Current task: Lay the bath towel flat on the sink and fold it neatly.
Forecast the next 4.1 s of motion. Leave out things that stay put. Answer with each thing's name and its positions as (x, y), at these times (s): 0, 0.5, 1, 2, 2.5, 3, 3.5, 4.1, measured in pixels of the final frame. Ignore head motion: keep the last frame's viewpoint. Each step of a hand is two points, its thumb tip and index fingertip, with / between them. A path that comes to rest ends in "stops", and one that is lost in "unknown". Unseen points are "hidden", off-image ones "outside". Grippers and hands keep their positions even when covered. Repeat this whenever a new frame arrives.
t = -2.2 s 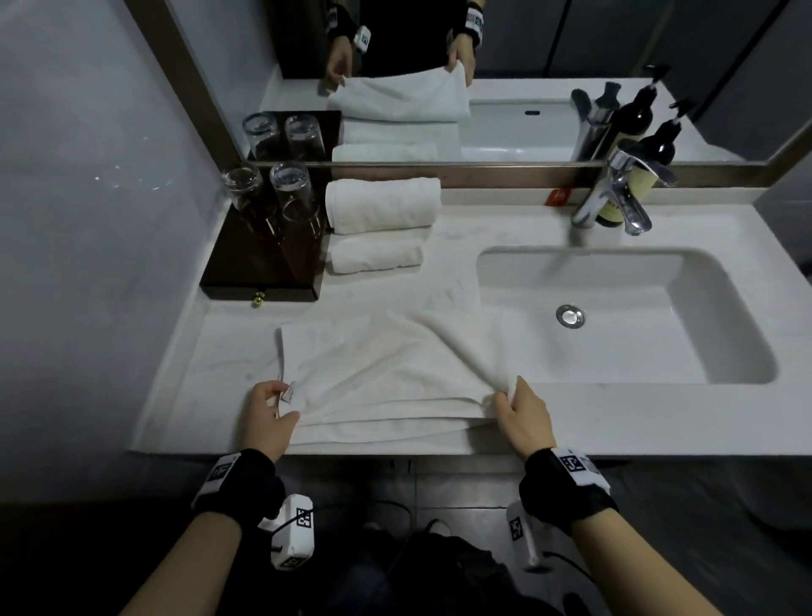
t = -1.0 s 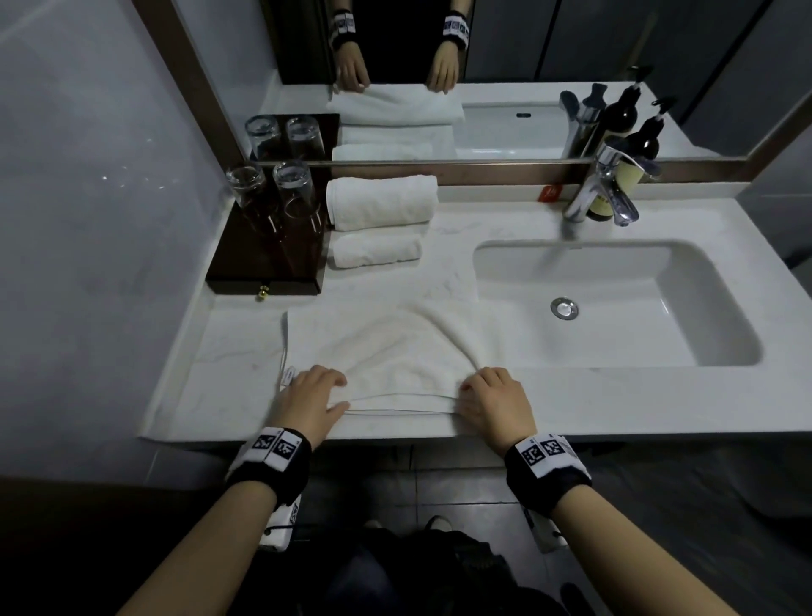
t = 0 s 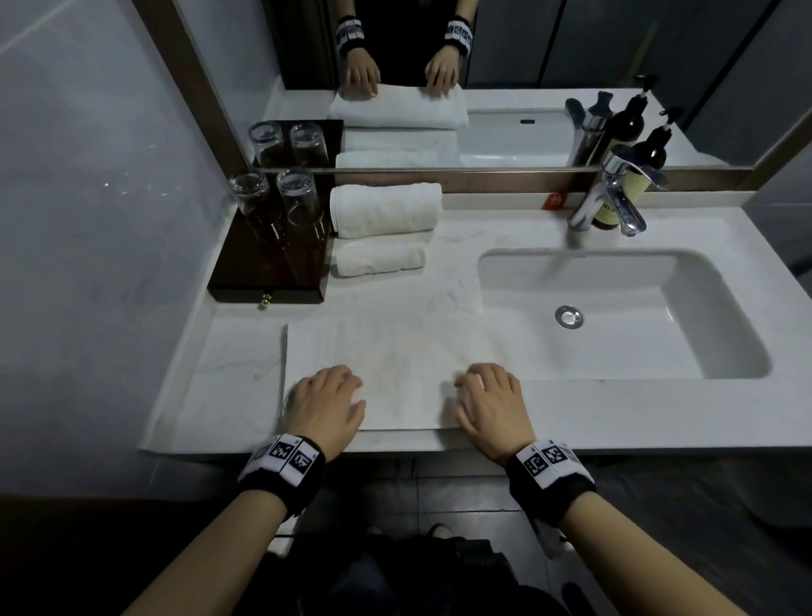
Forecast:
left hand: (364, 404)/(360, 386) (350, 382)/(325, 339) (379, 380)/(380, 327) (357, 400)/(363, 395) (380, 397)/(367, 331) (376, 377)/(370, 321) (378, 451)/(372, 395) (338, 475)/(379, 427)
right hand: (458, 406)/(461, 390) (458, 378)/(482, 339) (400, 386)/(410, 332) (408, 388)/(385, 334) (396, 374)/(402, 325) (399, 350)/(403, 316) (401, 467)/(408, 410) (437, 483)/(411, 422)

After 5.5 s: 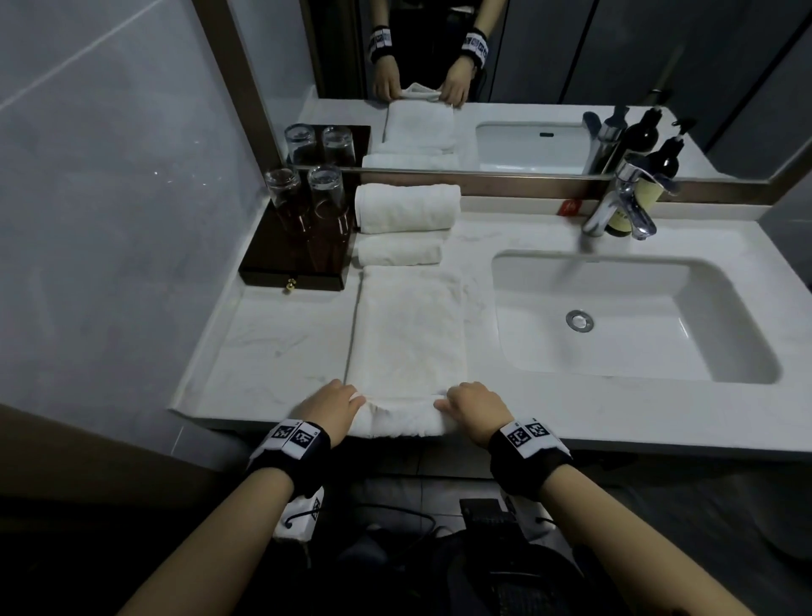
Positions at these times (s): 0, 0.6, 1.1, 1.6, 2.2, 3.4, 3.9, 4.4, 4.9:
white bath towel: (406, 353) (407, 349) (406, 345) (408, 333) (408, 328) (405, 317) (410, 315) (410, 312) (419, 322)
left hand: (359, 397)/(354, 403) (388, 394)/(382, 387) (400, 421)/(395, 400) (376, 380)/(397, 363) (392, 414)/(400, 385) (386, 352)/(406, 338) (388, 338)/(405, 314) (380, 334)/(402, 306) (407, 342)/(417, 318)
right hand: (439, 398)/(449, 404) (439, 396)/(443, 379) (434, 428)/(426, 408) (436, 392)/(423, 386) (432, 411)/(421, 382) (431, 339)/(433, 316) (437, 341)/(421, 327) (430, 326)/(415, 307) (447, 356)/(435, 334)

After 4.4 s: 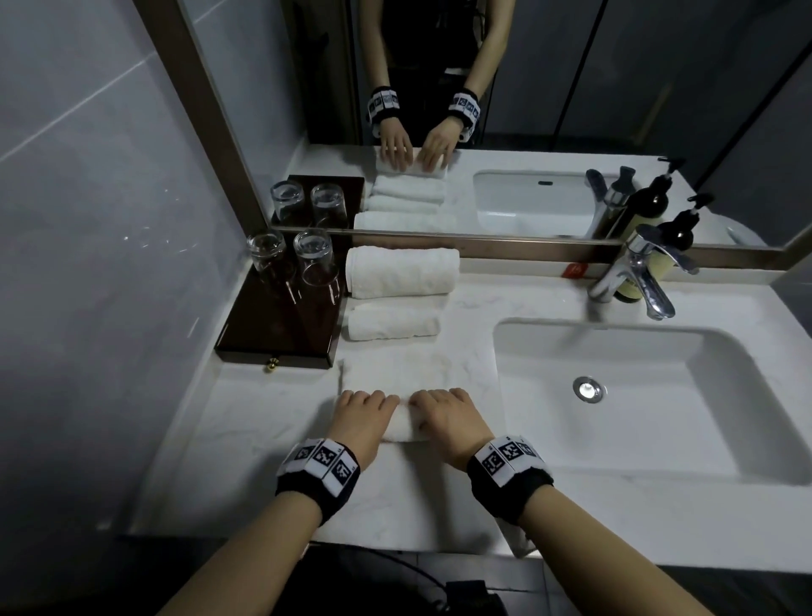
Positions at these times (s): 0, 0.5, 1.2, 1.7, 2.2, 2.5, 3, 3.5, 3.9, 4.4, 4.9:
white bath towel: (406, 404) (416, 418) (420, 413) (421, 409) (427, 402) (426, 399) (416, 366) (412, 326) (411, 315) (408, 310) (408, 307)
left hand: (372, 431)/(396, 395) (402, 441)/(414, 409) (384, 420)/(402, 391) (394, 422)/(412, 386) (389, 431)/(411, 394) (391, 421)/(408, 387) (391, 390)/(402, 361) (397, 333)/(405, 324) (390, 317)/(399, 307) (380, 311)/(393, 300) (374, 320)/(392, 296)
right hand: (428, 422)/(412, 397) (448, 463)/(435, 435) (433, 422)/(435, 395) (449, 424)/(438, 401) (454, 415)/(438, 378) (465, 412)/(440, 371) (449, 372)/(430, 341) (438, 333)/(427, 307) (439, 328)/(427, 299) (437, 313)/(423, 290) (436, 312)/(424, 290)

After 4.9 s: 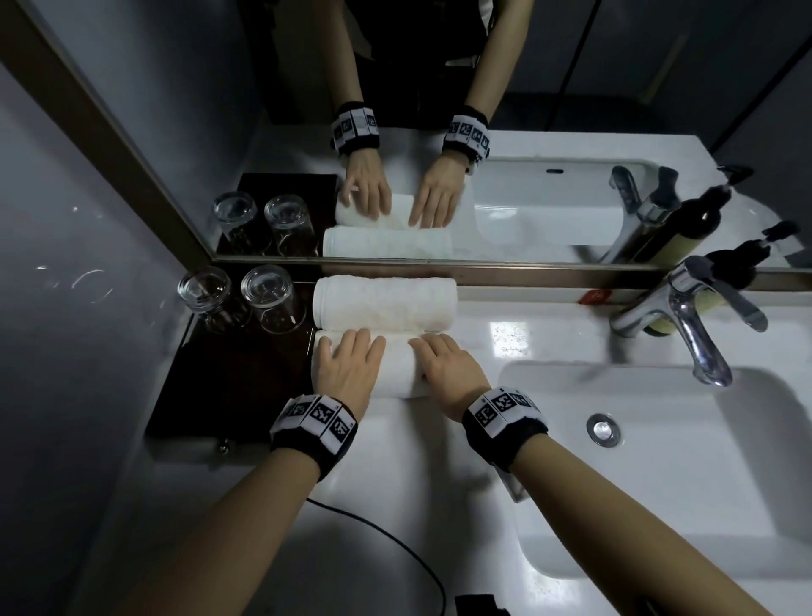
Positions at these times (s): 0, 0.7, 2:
right hand: (429, 370)/(413, 338) (423, 376)/(414, 347) (438, 394)/(415, 350)

